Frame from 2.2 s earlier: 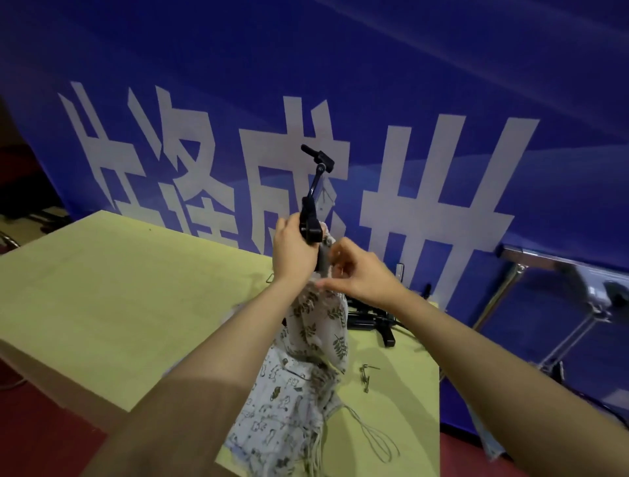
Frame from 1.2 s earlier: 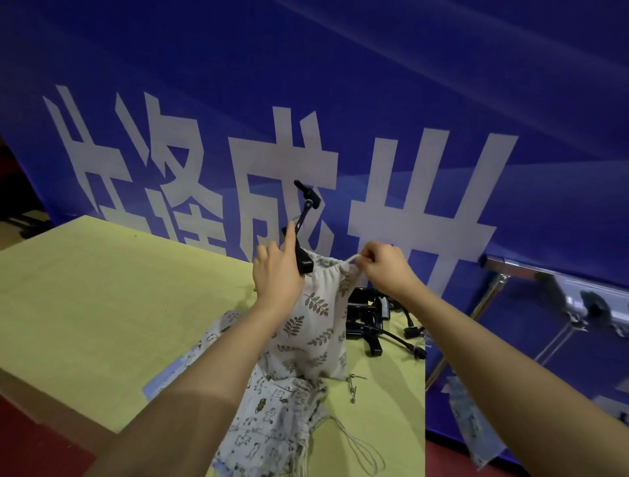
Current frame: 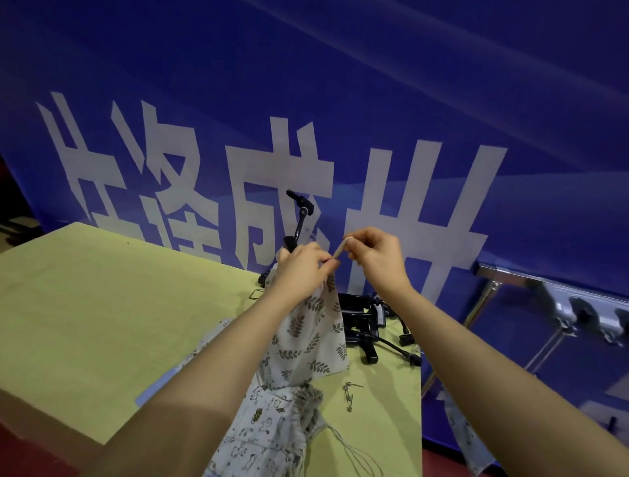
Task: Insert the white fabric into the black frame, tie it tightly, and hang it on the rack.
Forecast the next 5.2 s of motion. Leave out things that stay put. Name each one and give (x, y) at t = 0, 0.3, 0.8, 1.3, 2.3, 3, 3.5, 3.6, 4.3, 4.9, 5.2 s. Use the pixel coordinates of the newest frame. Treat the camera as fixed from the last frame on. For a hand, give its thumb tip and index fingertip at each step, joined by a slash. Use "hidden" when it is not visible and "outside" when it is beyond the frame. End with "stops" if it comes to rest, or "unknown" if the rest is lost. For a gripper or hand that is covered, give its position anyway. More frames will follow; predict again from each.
white leaf-print drawstring bag: (309, 334) (306, 339) (307, 342) (313, 345) (492, 424) (552, 468) (569, 470) outside outside (548, 465) (539, 462)
black hand pump: (292, 246) (285, 245) (285, 247) (297, 246) (501, 279) (539, 349) (589, 415) (591, 418) outside (591, 442) (579, 433)
left hand: (335, 255)/(335, 262) (331, 261)/(325, 270) (325, 262)/(321, 265) (326, 270)/(321, 268) (528, 305)/(518, 321) (609, 379)/(603, 381) outside outside outside (624, 355)/outside (608, 338)/(615, 346)
right hand: (349, 238)/(342, 239) (370, 217)/(363, 216) (337, 262)/(333, 261) (347, 259)/(348, 272) (546, 295)/(537, 299) outside outside outside outside outside (628, 343)/(618, 344)

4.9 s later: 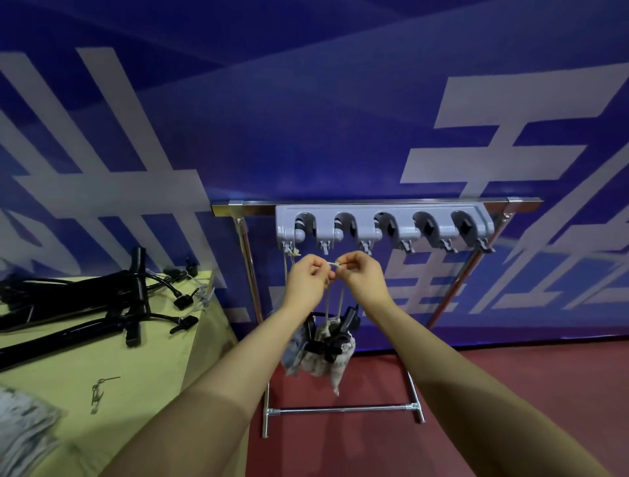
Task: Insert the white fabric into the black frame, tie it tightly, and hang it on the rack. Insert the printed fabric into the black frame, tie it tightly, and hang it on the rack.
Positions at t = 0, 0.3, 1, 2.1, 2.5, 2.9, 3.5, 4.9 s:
white leaf-print drawstring bag: (329, 362) (324, 361) (327, 337) stops
black hand pump: (329, 342) (323, 338) (321, 327) stops
white animal-print drawstring bag: (22, 428) (22, 428) (22, 428) outside outside outside outside (8, 407)
small metal inflation needle: (109, 379) (109, 379) (109, 379) (109, 379) (109, 379) hidden hidden (85, 355)
left hand: (324, 264)/(330, 270) (315, 251)/(321, 257) (286, 275)/(291, 276) outside outside outside outside outside/(8, 344)
right hand: (340, 268)/(337, 263) (334, 249)/(331, 251) (314, 274)/(313, 275) (4, 451)/(1, 443) (14, 428)/(15, 423) outside outside (87, 357)/(87, 348)

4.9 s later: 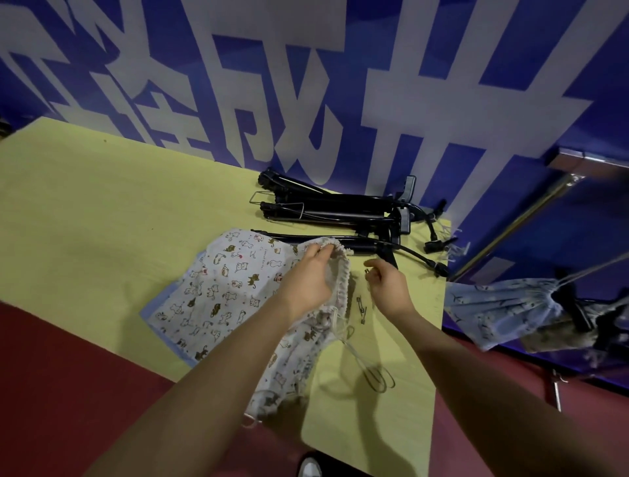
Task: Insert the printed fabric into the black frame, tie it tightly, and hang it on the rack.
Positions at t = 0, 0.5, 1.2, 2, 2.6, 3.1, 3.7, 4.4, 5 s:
white animal-print drawstring bag: (305, 290) (278, 284) (296, 263) (313, 251) (305, 261) (286, 298) (299, 338) (312, 324) (310, 322)
black hand pump: (332, 199) (332, 199) (332, 199) (334, 201) (342, 197) (364, 216) (379, 247) (396, 266) (399, 283)
small metal inflation needle: (368, 269) (311, 256) hidden hidden hidden hidden hidden hidden hidden
left hand: (321, 283)/(331, 239) (309, 260)/(308, 210) (310, 234)/(308, 210) (323, 228)/(322, 215) (314, 241)/(312, 223) (280, 223)/(240, 156) (306, 221)/(310, 150) (286, 228)/(295, 210) (285, 221)/(299, 221)
right hand: (372, 272)/(366, 263) (310, 255)/(314, 249) (337, 223)/(331, 220) (354, 211)/(351, 196) (353, 203)/(356, 189) (368, 240)/(377, 215) (351, 249)/(359, 213) (349, 254)/(356, 213) (362, 286)/(357, 242)

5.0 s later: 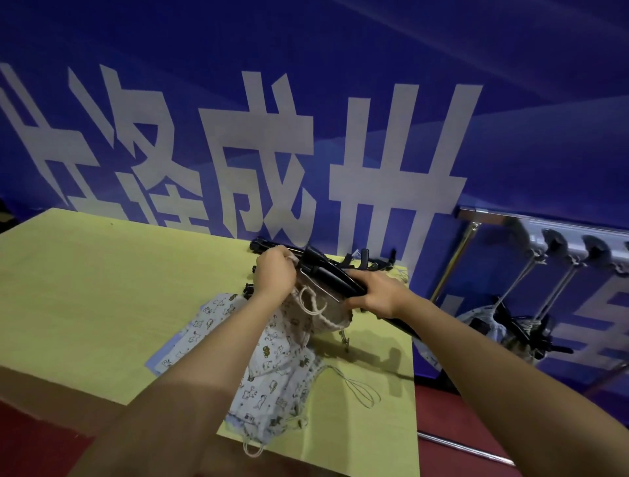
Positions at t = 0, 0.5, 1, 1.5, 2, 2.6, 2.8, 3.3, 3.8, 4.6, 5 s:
white animal-print drawstring bag: (310, 310) (305, 310) (305, 295) (294, 280) (289, 292) (279, 300) (279, 303) (258, 315) (268, 304) (277, 300) (277, 299)
black hand pump: (369, 297) (363, 296) (349, 289) (337, 281) (357, 263) (332, 228) (325, 209) (288, 187) (291, 196) (296, 224) (289, 240)
left hand: (284, 257)/(293, 258) (288, 273)/(300, 254) (302, 281)/(312, 251) (287, 280)/(303, 254) (292, 269)/(288, 251) (290, 264)/(277, 256) (293, 261)/(280, 257) (282, 252)/(273, 245) (277, 258)/(271, 251) (294, 241)/(287, 230) (283, 261)/(281, 239)
right hand: (342, 298)/(335, 270) (340, 303)/(335, 281) (336, 293)/(337, 278) (315, 280)/(319, 264) (318, 271)/(320, 256) (305, 268)/(306, 264) (302, 272)/(308, 275) (280, 294)/(282, 294) (305, 253)/(298, 254) (304, 233)/(290, 224) (282, 231)/(281, 223)

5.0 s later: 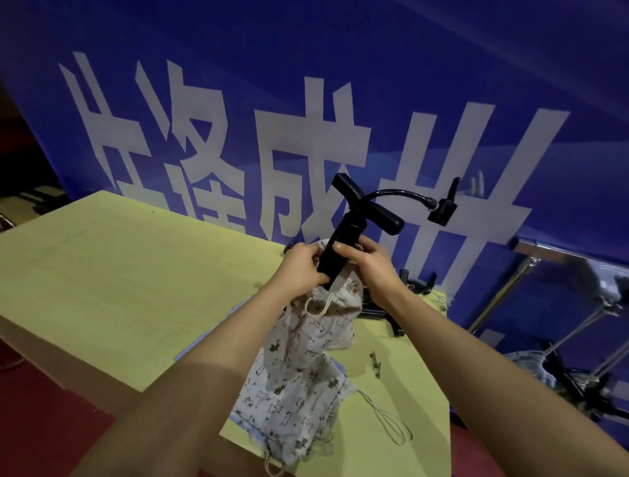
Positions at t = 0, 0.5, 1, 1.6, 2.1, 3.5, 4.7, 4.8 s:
white animal-print drawstring bag: (319, 317) (314, 310) (311, 323) (304, 342) (316, 331) (318, 338) (334, 340) (335, 341)
black hand pump: (337, 256) (337, 259) (329, 255) (315, 273) (332, 253) (354, 246) (359, 248) (361, 250)
left hand: (329, 277)/(327, 253) (302, 238)/(309, 223) (339, 241)/(333, 207) (319, 248)/(302, 235) (331, 249)/(312, 230) (360, 252)/(354, 245) (347, 262)/(377, 243) (352, 266)/(375, 251)
right hand: (333, 247)/(332, 238) (326, 261)/(329, 250) (322, 272)/(320, 247) (326, 281)/(334, 279) (357, 260)/(346, 263) (369, 250)/(361, 236) (388, 262)/(396, 252) (395, 261)/(402, 261)

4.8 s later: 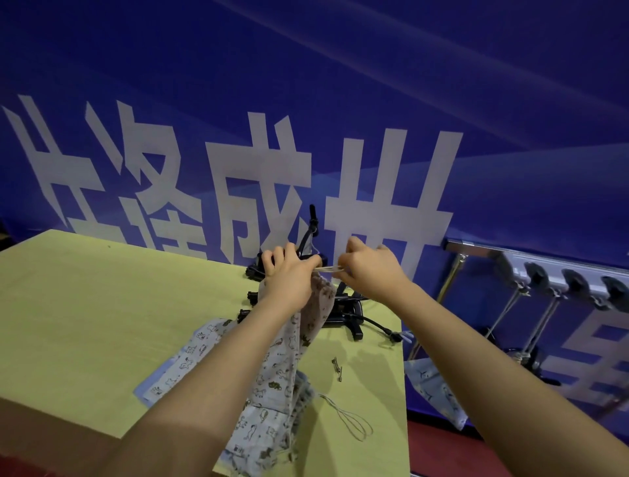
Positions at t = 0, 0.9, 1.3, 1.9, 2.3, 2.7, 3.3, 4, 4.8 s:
white animal-print drawstring bag: (287, 344) (293, 352) (291, 348) (291, 354) (296, 352) (298, 352) (292, 336) (304, 334) (313, 306)
black hand pump: (305, 259) (322, 264) (304, 258) (295, 241) (298, 240) (306, 247) (278, 231) (351, 286) (376, 293)
left hand: (298, 274)/(318, 259) (333, 274)/(325, 267) (326, 268)/(307, 260) (334, 281)/(317, 283) (333, 260)/(330, 268) (333, 264)/(347, 276) (332, 245)/(324, 263) (327, 193)/(330, 211) (346, 163)/(348, 173)
right hand: (333, 265)/(341, 265) (348, 244)/(348, 265) (347, 240)/(343, 254) (339, 244)/(351, 262) (367, 240)/(352, 249) (362, 217)/(347, 233) (346, 196)/(333, 212) (315, 264)/(313, 264) (328, 243)/(326, 246)

